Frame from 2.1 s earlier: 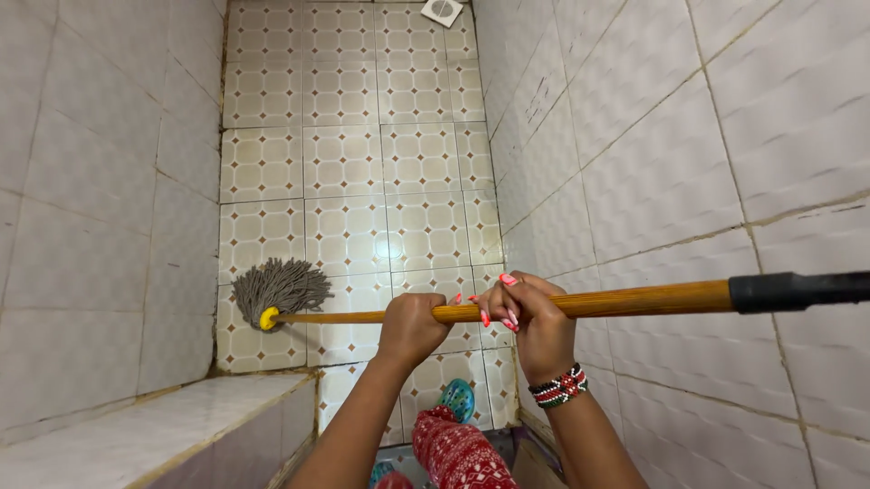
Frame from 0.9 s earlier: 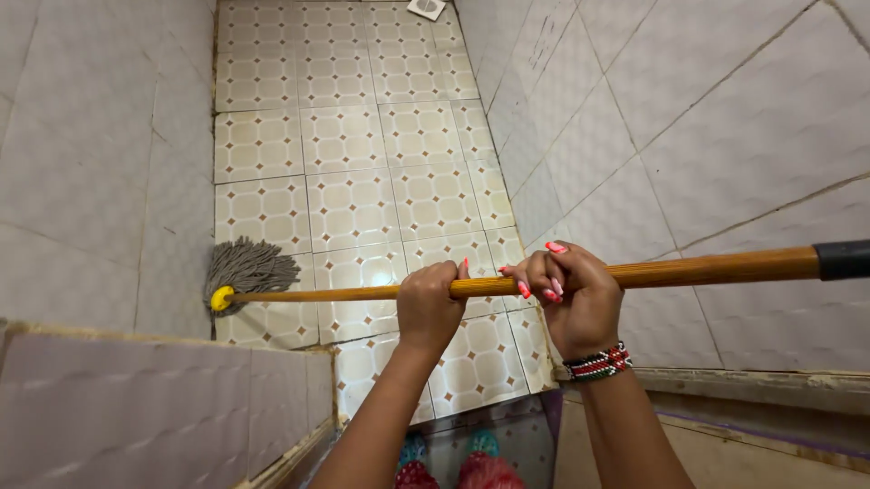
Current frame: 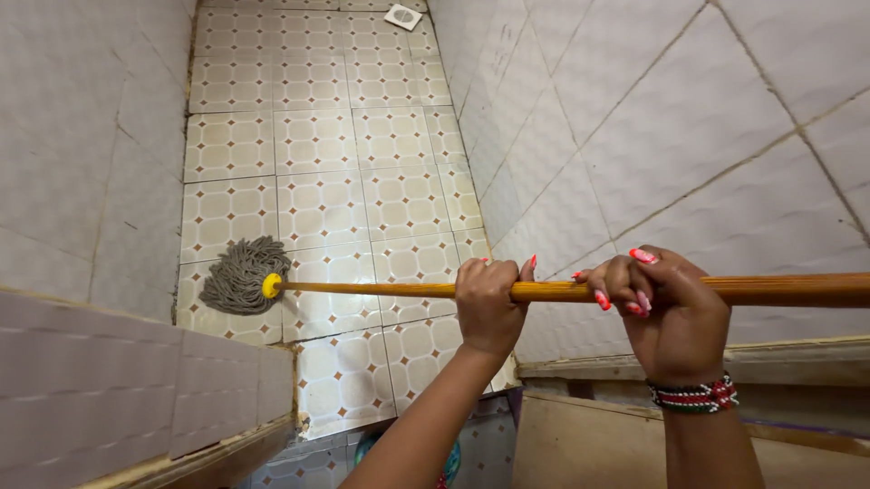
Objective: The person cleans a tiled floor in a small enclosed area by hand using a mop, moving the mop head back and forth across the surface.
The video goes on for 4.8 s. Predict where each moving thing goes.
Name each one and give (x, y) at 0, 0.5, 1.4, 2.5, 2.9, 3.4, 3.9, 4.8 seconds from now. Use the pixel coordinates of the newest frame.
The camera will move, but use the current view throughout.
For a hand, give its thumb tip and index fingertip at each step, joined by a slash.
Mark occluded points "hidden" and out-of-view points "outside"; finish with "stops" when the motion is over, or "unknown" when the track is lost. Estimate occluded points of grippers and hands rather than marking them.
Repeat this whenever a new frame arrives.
string mop with wooden handle: (432, 291) (517, 258) (595, 273) (396, 246) (312, 239) (295, 251) (379, 214) (522, 175)
left hand: (534, 265)/(510, 288) (619, 246)/(593, 268) (699, 309)/(689, 311) (470, 273)/(467, 271) (388, 256)/(384, 256) (380, 242)/(367, 259) (465, 204)/(449, 224) (594, 193)/(566, 205)
right hand: (647, 256)/(654, 298) (756, 246)/(762, 294) outside (545, 270)/(538, 295) (441, 243)/(432, 268) (429, 225)/(426, 257) (525, 186)/(531, 222) (633, 165)/(626, 202)

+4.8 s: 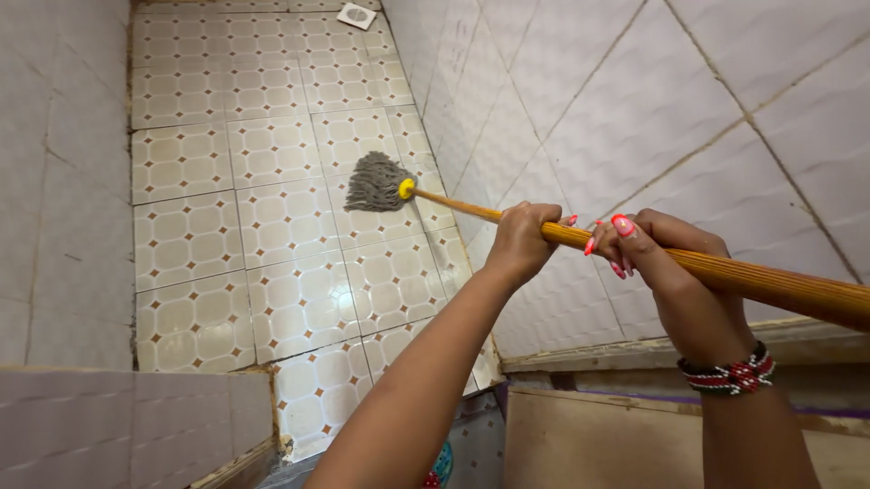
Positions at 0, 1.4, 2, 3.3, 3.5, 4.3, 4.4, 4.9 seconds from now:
string mop with wooden handle: (489, 215) (489, 257) (354, 250) (297, 355) (319, 348) (414, 325) (438, 317) (529, 293)
left hand: (575, 220)/(545, 235) (570, 287)/(569, 284) (435, 262)/(433, 260) (409, 299)/(411, 319) (430, 293)/(428, 308) (516, 273)/(507, 301) (541, 271)/(531, 295) (637, 270)/(604, 289)
right hand: (623, 219)/(616, 262) (696, 279)/(685, 312) (517, 247)/(514, 271) (514, 289)/(527, 349) (546, 285)/(561, 352) (676, 293)/(687, 361) (707, 293)/(719, 360) (798, 316)/(787, 379)

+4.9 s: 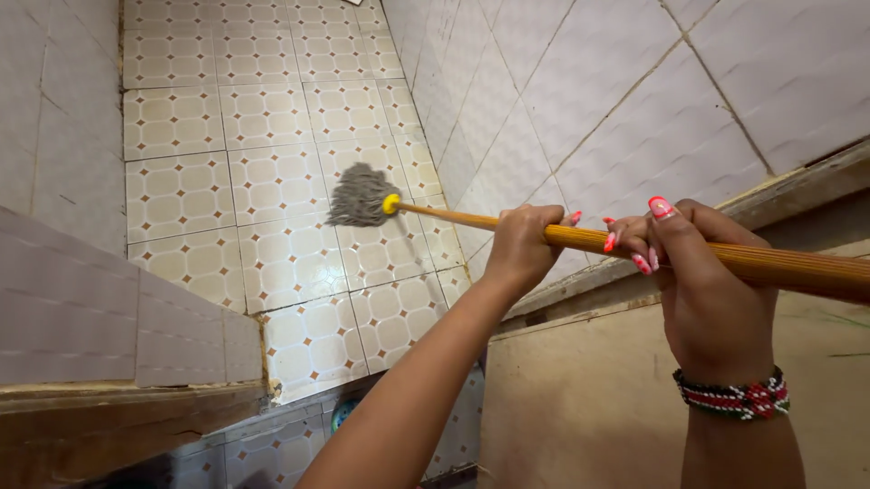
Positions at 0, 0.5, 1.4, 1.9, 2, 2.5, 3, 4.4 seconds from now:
string mop with wooden handle: (484, 223) (527, 233) (366, 246) (265, 270) (266, 282) (349, 310) (417, 331) hidden
left hand: (579, 216)/(553, 234) (621, 247)/(610, 251) (477, 245)/(473, 242) (380, 248)/(366, 265) (389, 266)/(372, 282) (470, 313)/(452, 328) (526, 380)/(515, 373) unknown
right hand: (667, 203)/(660, 252) (767, 202)/(749, 236) (585, 184)/(581, 225) (428, 220)/(425, 282) (428, 249)/(424, 316) (562, 321)/(560, 397) (639, 399)/(628, 471) unknown

